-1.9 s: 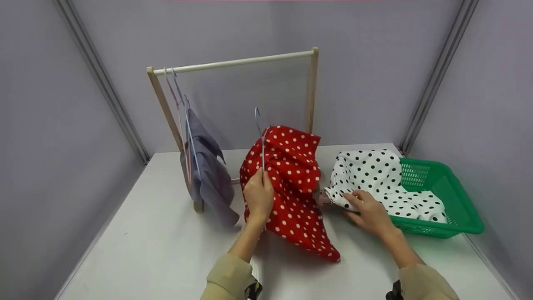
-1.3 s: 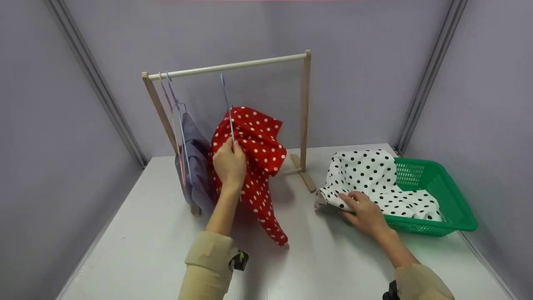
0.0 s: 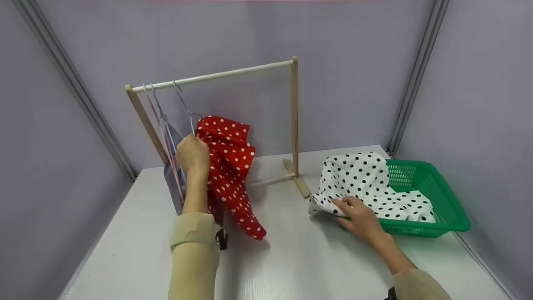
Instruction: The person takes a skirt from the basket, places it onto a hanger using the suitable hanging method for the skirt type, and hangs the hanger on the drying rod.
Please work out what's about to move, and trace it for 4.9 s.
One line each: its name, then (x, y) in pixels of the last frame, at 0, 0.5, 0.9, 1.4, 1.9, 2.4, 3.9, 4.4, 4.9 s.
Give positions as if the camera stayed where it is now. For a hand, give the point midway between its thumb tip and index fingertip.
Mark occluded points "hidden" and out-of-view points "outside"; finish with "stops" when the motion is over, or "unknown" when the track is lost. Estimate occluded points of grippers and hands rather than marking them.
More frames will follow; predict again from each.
left hand: (196, 139) (197, 148) (207, 161) (206, 163) (207, 161) (203, 158) (274, 175) (326, 204) (330, 204)
right hand: (333, 210) (332, 210) (332, 209) (332, 210) (332, 210) (332, 209) (351, 214) (379, 222) (381, 222)

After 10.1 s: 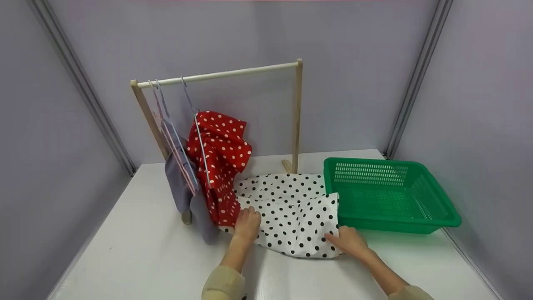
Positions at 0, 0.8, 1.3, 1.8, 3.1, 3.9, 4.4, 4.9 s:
white skirt with black polka dots: (289, 214) (284, 213) (288, 215) (286, 217) (284, 217) (279, 219) stops
left hand: (253, 222) (300, 221) (284, 230) (269, 246) (247, 237) (251, 252) (254, 265) (254, 269)
right hand: (330, 238) (324, 235) (330, 245) (328, 245) (335, 247) (335, 247) (327, 252) (320, 254)

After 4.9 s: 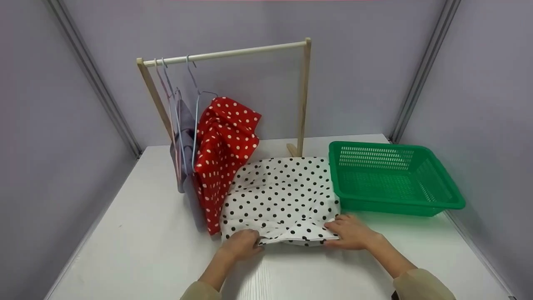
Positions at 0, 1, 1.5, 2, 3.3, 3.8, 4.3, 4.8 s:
pink hanger: (172, 124) (172, 124) (172, 124) (172, 124) (172, 124) (172, 124) (172, 117) (163, 110)
left hand: (258, 248) (252, 246) (251, 252) (254, 251) (208, 192) (171, 156) (174, 151) (164, 149)

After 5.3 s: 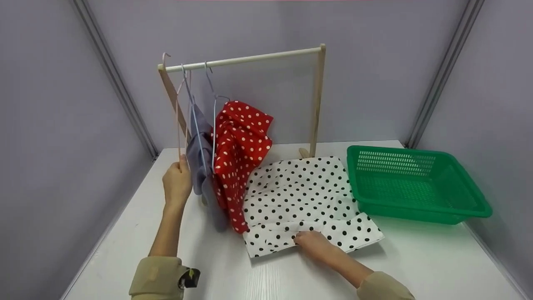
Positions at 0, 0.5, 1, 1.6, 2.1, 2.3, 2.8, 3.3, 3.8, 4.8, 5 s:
pink hanger: (180, 112) (175, 128) (178, 142) (175, 131) (219, 89) (250, 100) (290, 139) (276, 169) (269, 178) (265, 192) (258, 190)
left hand: (183, 162) (186, 185) (187, 198) (190, 189) (219, 172) (231, 167) (254, 182) (256, 204) (248, 215) (244, 230) (239, 229)
right hand: (299, 245) (300, 245) (299, 245) (299, 244) (298, 245) (299, 246) (299, 246) (299, 246) (285, 245) (279, 243) (280, 233)

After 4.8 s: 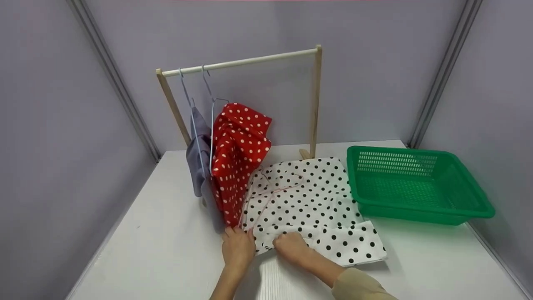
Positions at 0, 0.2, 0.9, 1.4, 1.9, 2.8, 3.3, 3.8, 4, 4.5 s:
white skirt with black polka dots: (306, 208) (306, 208) (308, 208) (314, 208) (315, 208) (322, 209) (324, 208) (324, 206) (323, 208) (315, 210)
pink hanger: (263, 194) (257, 192) (254, 192) (255, 188) (254, 188) (253, 185) (252, 182) (251, 182) (256, 182) (266, 183)
left hand: (243, 232) (238, 231) (237, 232) (239, 231) (240, 231) (241, 231) (239, 229) (240, 229) (246, 227) (259, 226)
right hand: (279, 244) (279, 235) (282, 222) (296, 214) (295, 212) (311, 205) (317, 201) (321, 196) (312, 201) (282, 220)

